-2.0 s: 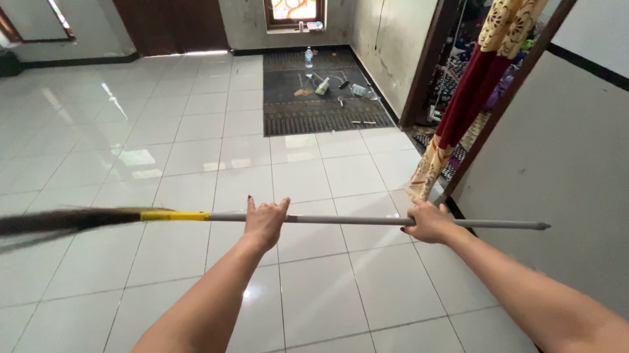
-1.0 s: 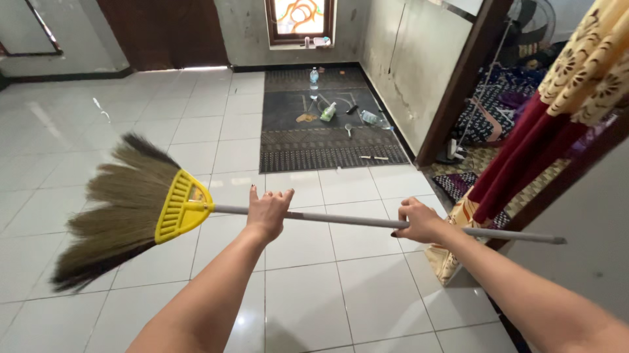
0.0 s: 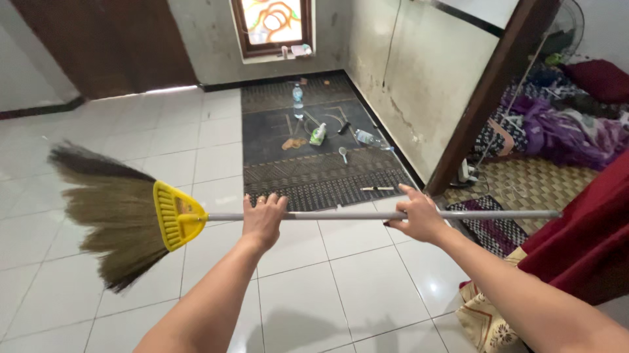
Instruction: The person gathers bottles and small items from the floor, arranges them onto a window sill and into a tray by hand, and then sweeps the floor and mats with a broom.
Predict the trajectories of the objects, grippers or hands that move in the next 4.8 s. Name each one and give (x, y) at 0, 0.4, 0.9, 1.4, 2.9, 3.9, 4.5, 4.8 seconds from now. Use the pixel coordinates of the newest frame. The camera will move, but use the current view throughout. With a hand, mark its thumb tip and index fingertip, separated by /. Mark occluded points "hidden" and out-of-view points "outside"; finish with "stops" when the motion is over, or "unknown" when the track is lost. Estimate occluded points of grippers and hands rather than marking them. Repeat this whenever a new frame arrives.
grass broom with yellow head and grey handle: (293, 216) (306, 173) (332, 138) (337, 114) (282, 67) (250, 50) (235, 35) (238, 24)
left hand: (269, 218)/(283, 203) (286, 170)/(296, 160) (317, 130)/(325, 122) (324, 103)/(329, 94) (271, 61)/(274, 58) (243, 47)/(245, 45) (241, 21)/(242, 18) (235, 2)/outside
right hand: (388, 226)/(401, 220) (385, 186)/(393, 183) (380, 152)/(389, 150) (376, 122)/(379, 123) (311, 61)/(317, 61) (265, 26)/(266, 23) (245, 14)/(244, 13) (241, 13)/(242, 14)

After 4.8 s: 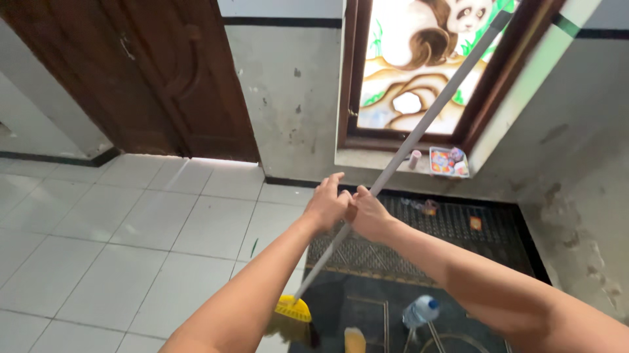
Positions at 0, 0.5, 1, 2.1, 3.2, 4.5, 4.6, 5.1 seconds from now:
grass broom with yellow head and grey handle: (336, 241) (325, 198) (302, 155) (293, 137) (299, 165) stops
left hand: (345, 194)/(340, 173) (336, 133)/(336, 128) (299, 108)/(300, 106) (292, 92)/(290, 86) (337, 123)/(337, 123) (422, 249)/(430, 244) (422, 253)/(431, 248) (424, 267)/(433, 260)
right hand: (353, 215)/(356, 213) (323, 167)/(314, 167) (310, 119)/(308, 113) (293, 86)/(290, 91) (371, 114)/(372, 118) (460, 295)/(468, 298) (457, 297)/(466, 298) (435, 295)/(448, 294)

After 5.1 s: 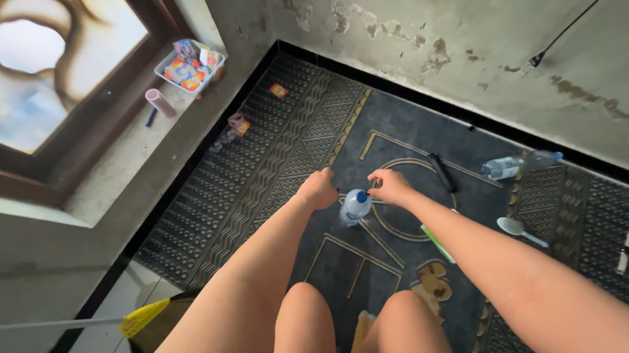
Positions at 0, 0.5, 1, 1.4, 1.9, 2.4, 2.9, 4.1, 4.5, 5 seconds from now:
Aqua bottle with dark blue cap: (355, 208) (352, 208) (350, 202) (333, 155) (272, 91) (185, 177) (45, 177) outside outside outside
left hand: (337, 192)/(330, 173) (330, 197)/(324, 181) (326, 206)/(320, 186) (348, 203)/(304, 137) (297, 148)/(211, 73) (185, 248)/(85, 195) (8, 229)/outside outside outside outside
right hand: (369, 194)/(371, 178) (358, 205)/(356, 193) (353, 190)/(352, 181) (338, 130)/(334, 111) outside outside/(38, 79) outside outside outside outside

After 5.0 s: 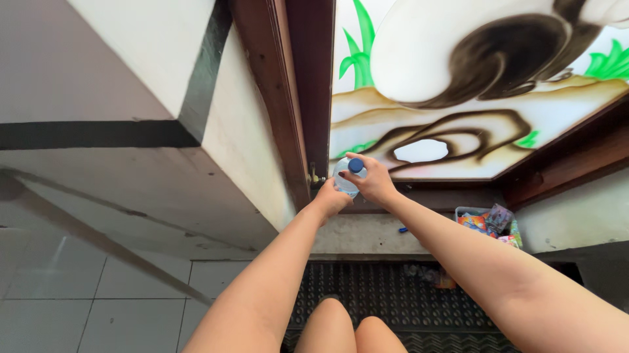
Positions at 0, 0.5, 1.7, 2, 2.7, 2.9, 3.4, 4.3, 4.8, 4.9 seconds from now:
left hand: (352, 202)/(341, 180) (344, 201)/(327, 175) (426, 202)/(409, 164) (490, 235)/(479, 186) outside outside outside unknown
right hand: (341, 174)/(348, 155) (334, 185)/(336, 163) (478, 181)/(492, 151) (604, 238)/outside outside outside unknown

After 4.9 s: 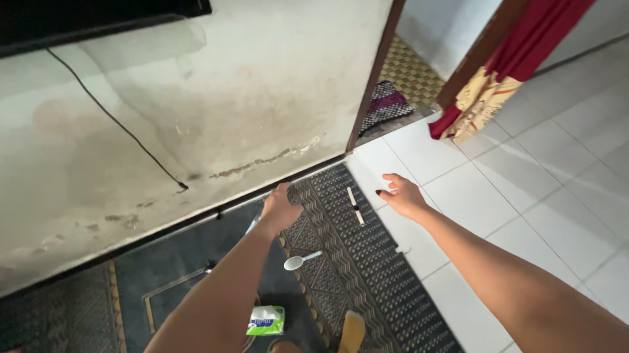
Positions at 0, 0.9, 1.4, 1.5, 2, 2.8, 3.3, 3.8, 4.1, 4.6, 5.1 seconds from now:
Le Minerale bottle with light blue cap: (264, 219) (264, 219) (264, 219) (264, 219) (264, 219) (284, 229) (275, 216) (250, 227) (208, 262) outside outside
white hairbrush: (300, 261) (300, 261) (300, 261) (303, 258) (285, 228) (274, 261) (263, 251) (236, 271) (212, 300) hidden hidden
watch with cream strap: (355, 207) (355, 207) (355, 207) (356, 205) (341, 206) (299, 225) hidden hidden hidden hidden hidden
left hand: (301, 207)/(287, 183) (299, 239)/(293, 222) (312, 261)/(307, 242) (310, 266)/(310, 248) (286, 234)/(276, 225) (288, 256)/(280, 254) (269, 235)/(254, 240) (229, 237)/(212, 235) (202, 257)/(170, 265) outside outside
right hand: (378, 194)/(385, 176) (345, 210)/(348, 198) (345, 216)/(350, 205) (346, 217)/(352, 206) (338, 221)/(335, 215) (281, 228)/(281, 231) (270, 223)/(273, 216) (246, 239)/(239, 221) (206, 288)/(188, 261) outside outside

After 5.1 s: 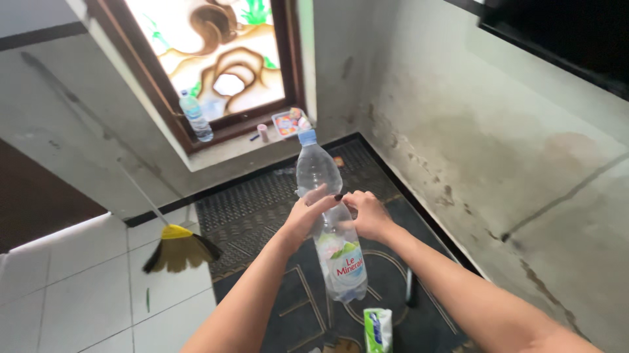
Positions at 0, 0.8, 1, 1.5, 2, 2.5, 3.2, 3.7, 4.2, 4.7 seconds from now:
Le Minerale bottle with light blue cap: (331, 221) (250, 150) (236, 134) (234, 100) (235, 74) (238, 69) (234, 78) (237, 105) (241, 112) (235, 113)
white hairbrush: hidden (279, 144) (280, 118) (283, 90) (281, 81) (279, 84) (280, 97) (282, 116) (285, 123) (282, 118)
watch with cream strap: hidden hidden (291, 102) (289, 75) (284, 66) (283, 71) (282, 92) (281, 105) (288, 111) (287, 100)
left hand: (333, 200)/(328, 187) (255, 138)/(251, 136) (248, 130)/(234, 126) (247, 98)/(232, 102) (247, 77)/(232, 79) (250, 74)/(235, 78) (245, 85)/(230, 88) (246, 107)/(230, 108) (249, 112)/(234, 114) (242, 114)/(225, 116)
right hand: (337, 228)/(341, 204) (285, 157)/(289, 146) (288, 130)/(293, 123) (289, 98)/(294, 96) (287, 87)/(289, 82) (287, 88)/(288, 85) (289, 99)/(288, 96) (290, 116)/(287, 114) (294, 123)/(289, 119) (286, 118)/(284, 111)

